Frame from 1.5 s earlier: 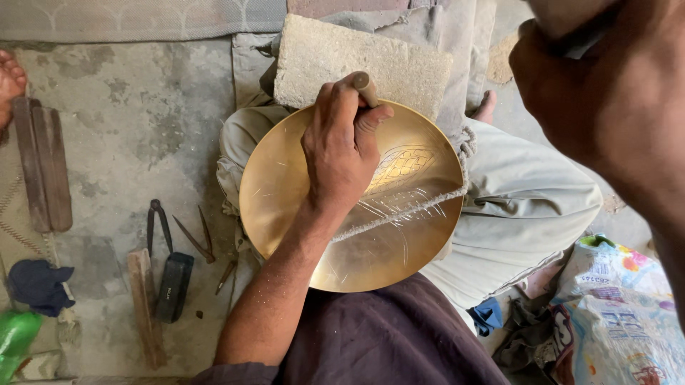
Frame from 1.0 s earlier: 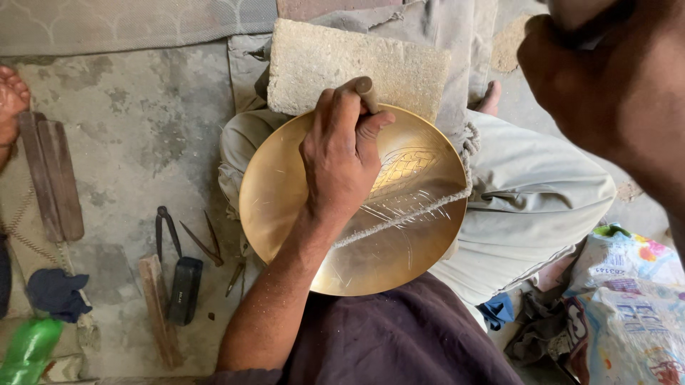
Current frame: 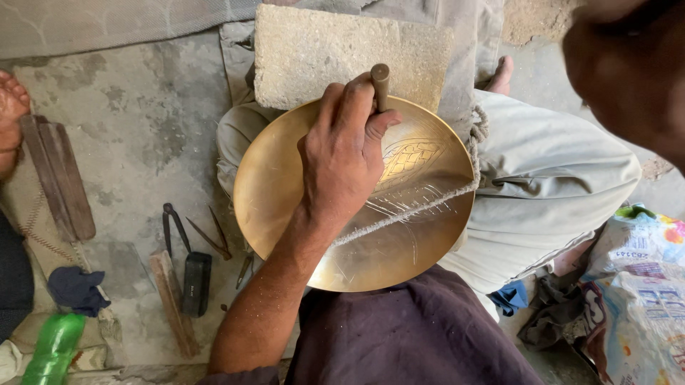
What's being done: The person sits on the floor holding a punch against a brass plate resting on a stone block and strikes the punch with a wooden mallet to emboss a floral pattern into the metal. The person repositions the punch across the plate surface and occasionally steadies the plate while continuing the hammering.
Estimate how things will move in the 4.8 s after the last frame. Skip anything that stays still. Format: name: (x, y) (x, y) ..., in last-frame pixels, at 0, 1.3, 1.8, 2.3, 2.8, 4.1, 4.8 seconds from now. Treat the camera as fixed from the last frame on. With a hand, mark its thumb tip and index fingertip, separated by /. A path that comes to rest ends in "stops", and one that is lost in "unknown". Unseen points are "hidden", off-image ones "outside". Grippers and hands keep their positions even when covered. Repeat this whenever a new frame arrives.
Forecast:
metal engraving punch: (381, 88) (408, 104) (212, 154) (316, 104) (326, 107) (342, 82) (363, 84)
wooden bar mallet: (621, 11) (622, 62) (595, 229) (592, 249) (567, 112) (529, 17) (493, 8)
left hand: (398, 110)/(376, 82) (409, 127)/(402, 98) (245, 156)/(220, 138) (343, 112)/(317, 80) (357, 113)/(331, 91) (366, 94)/(334, 69) (380, 98)/(354, 66)
right hand: (575, 31)/(596, 4) (589, 82)/(595, 50) (537, 253)/(560, 251) (530, 269)/(570, 258) (562, 186)/(628, 157) (568, 48)/outside (583, 17)/outside

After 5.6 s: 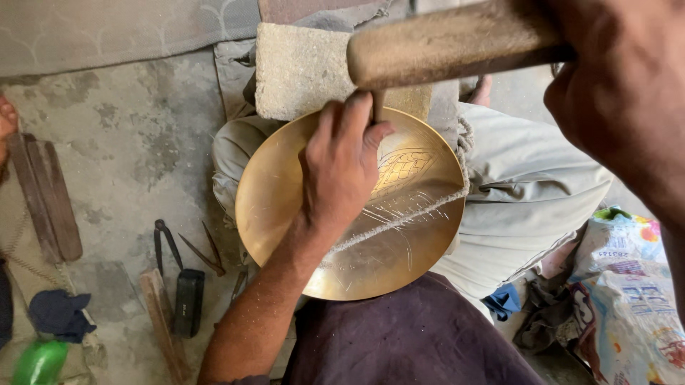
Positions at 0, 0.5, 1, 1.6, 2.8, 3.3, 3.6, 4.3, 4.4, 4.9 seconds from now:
metal engraving punch: (378, 107) (373, 111) (385, 112) (392, 131) (421, 150) (419, 147) (420, 142) (398, 131) (400, 129) (403, 119)
wooden bar mallet: (503, 37) (485, 41) (534, 53) (544, 169) (583, 216) (576, 195) (574, 186) (564, 173) (546, 166) (571, 132)
left hand: (392, 120)/(370, 90) (388, 129)/(367, 95) (395, 136)/(379, 98) (402, 146)/(396, 120) (384, 145)/(416, 147) (385, 143)/(412, 141) (385, 140)/(411, 141) (378, 137)/(406, 123) (378, 138)/(403, 121) (371, 123)/(402, 113)
right hand: (568, 52)/(576, 27) (558, 58)/(540, 29) (563, 83)/(571, 70) (570, 198)/(573, 173) (523, 238)/(585, 211) (523, 203)/(564, 178) (522, 199)/(544, 182) (539, 191)/(551, 157) (533, 192)/(554, 156) (540, 161)/(560, 125)

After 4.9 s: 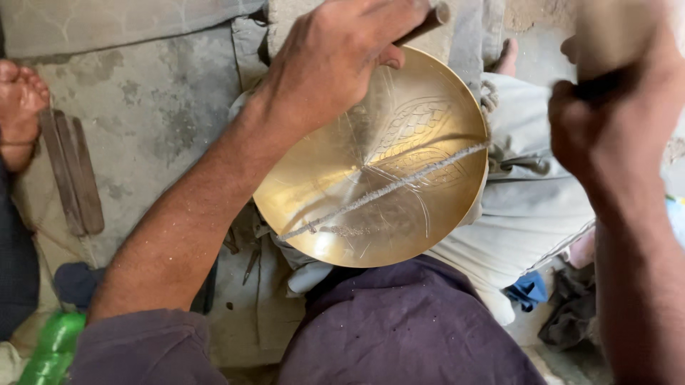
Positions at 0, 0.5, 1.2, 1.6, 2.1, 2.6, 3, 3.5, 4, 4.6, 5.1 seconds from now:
metal engraving punch: (420, 28) (422, 12) (407, 3) (407, 6) (398, 4) (387, 7) (372, 3) (357, 5) (338, 7) (208, 159) (362, 5)
wooden bar mallet: (612, 45) (607, 9) (596, 11) outside outside outside outside outside outside (595, 149) (593, 193)
left hand: (385, 40)/(418, 16) (383, 35)/outside (388, 35)/outside (380, 33)/outside (370, 33)/outside (376, 42)/(376, 0) (368, 43)/(361, 5) (354, 47)/(345, 8) (349, 46)/(328, 12) (231, 154)/(210, 145) (390, 33)/outside
right hand: (574, 88)/(599, 38) (579, 59)/(596, 1) (582, 24)/outside (557, 22)/outside (550, 9)/outside outside outside outside outside (550, 170)/(586, 160) (550, 194)/(579, 181)

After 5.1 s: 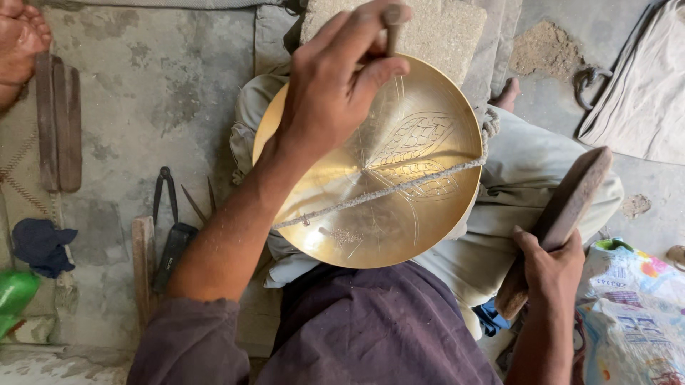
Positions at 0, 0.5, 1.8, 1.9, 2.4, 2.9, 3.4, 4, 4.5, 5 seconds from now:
metal engraving punch: (392, 34) (438, 49) (440, 50) (441, 50) (431, 47) (423, 36) (418, 23) (409, 21) (397, 26) (389, 28)
wooden bar mallet: (554, 230) (649, 134) (606, 120) (562, 96) (538, 75) (541, 51) (544, 22) outside outside outside
left hand: (409, 62)/(402, 5) (421, 70)/(440, 29) (414, 63)/(440, 31) (412, 68)/(437, 39) (401, 57)/(428, 30) (398, 53)/(415, 26) (398, 44)/(410, 14) (384, 45)/(401, 19) (376, 48)/(396, 16) (387, 62)/(382, 20)
right hand: (519, 225)/(544, 218) (573, 184)/(662, 142) (564, 143)/(589, 100) (561, 155)/(583, 105) (564, 136)/(579, 75) (571, 103)/(574, 62) (603, 44)/outside (560, 19)/outside (586, 11)/outside outside

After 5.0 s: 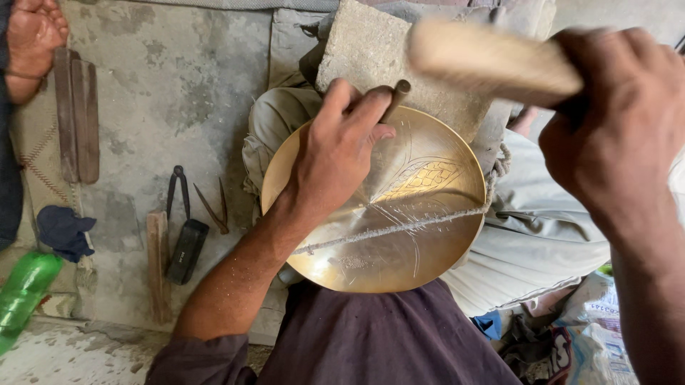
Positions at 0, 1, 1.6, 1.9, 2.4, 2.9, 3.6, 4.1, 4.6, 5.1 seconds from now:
metal engraving punch: (395, 101) (369, 105) (356, 116) (354, 118) (356, 119) (357, 121) (356, 139) (359, 145) (362, 151) (361, 152)
wooden bar mallet: (524, 71) (536, 41) (475, 64) (475, 63) (468, 67) (495, 29) (503, 34) (492, 72) (488, 83) (482, 47)
left hand: (392, 130)/(389, 95) (376, 133)/(363, 103) (368, 133)/(351, 106) (366, 136)/(350, 114) (368, 137)/(351, 117) (368, 143)/(352, 120) (368, 155)/(353, 134) (372, 159)/(357, 140) (372, 162)/(357, 144) (374, 166)/(359, 157)
right hand: (565, 93)/(568, 47) (556, 78)/(535, 35) (528, 75)/(515, 33) (527, 67)/(516, 26) (534, 76)/(502, 35) (526, 66)/(514, 14) (487, 74)/(482, 15) (507, 71)/(490, 44) (512, 73)/(494, 58) (502, 93)/(497, 39)

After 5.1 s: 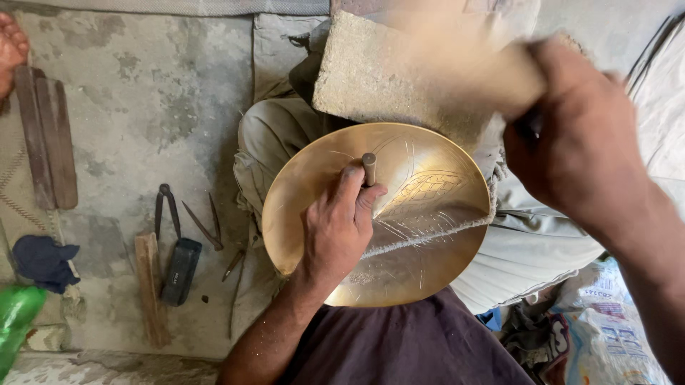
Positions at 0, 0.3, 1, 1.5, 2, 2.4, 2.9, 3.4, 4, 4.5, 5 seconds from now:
metal engraving punch: (369, 171) (369, 180) (371, 181) (373, 175) (245, 208) (195, 259) (254, 322) (274, 294) (276, 286) (464, 187) (500, 107)
wooden bar mallet: (498, 70) (478, 101) (502, 87) (497, 108) (640, 173) (572, 315) (567, 382) (603, 380) (650, 377) (493, 266) (499, 271)
pale rectangular stone block: (405, 75) (405, 75) (405, 75) (405, 75) (405, 75) (405, 75) (405, 75) (405, 75) (405, 75) (405, 75) (393, 98)
left hand: (383, 186)/(366, 176) (383, 194)/(366, 180) (382, 195)/(368, 183) (385, 192)/(371, 175) (272, 209)/(257, 204) (221, 261)/(191, 246) (275, 319)/(250, 283) (303, 299)/(280, 287) (306, 298)/(276, 256) (489, 191)/(483, 166) (549, 118)/(523, 94)
right hand: (518, 114)/(515, 63) (520, 110)/(499, 77) (503, 111)/(506, 79) (523, 126)/(506, 99) (574, 211)/(622, 188) (544, 286)/(555, 279) (536, 356)/(543, 342) outside (567, 357)/(587, 340) (465, 266)/(471, 248) (467, 274)/(476, 258)

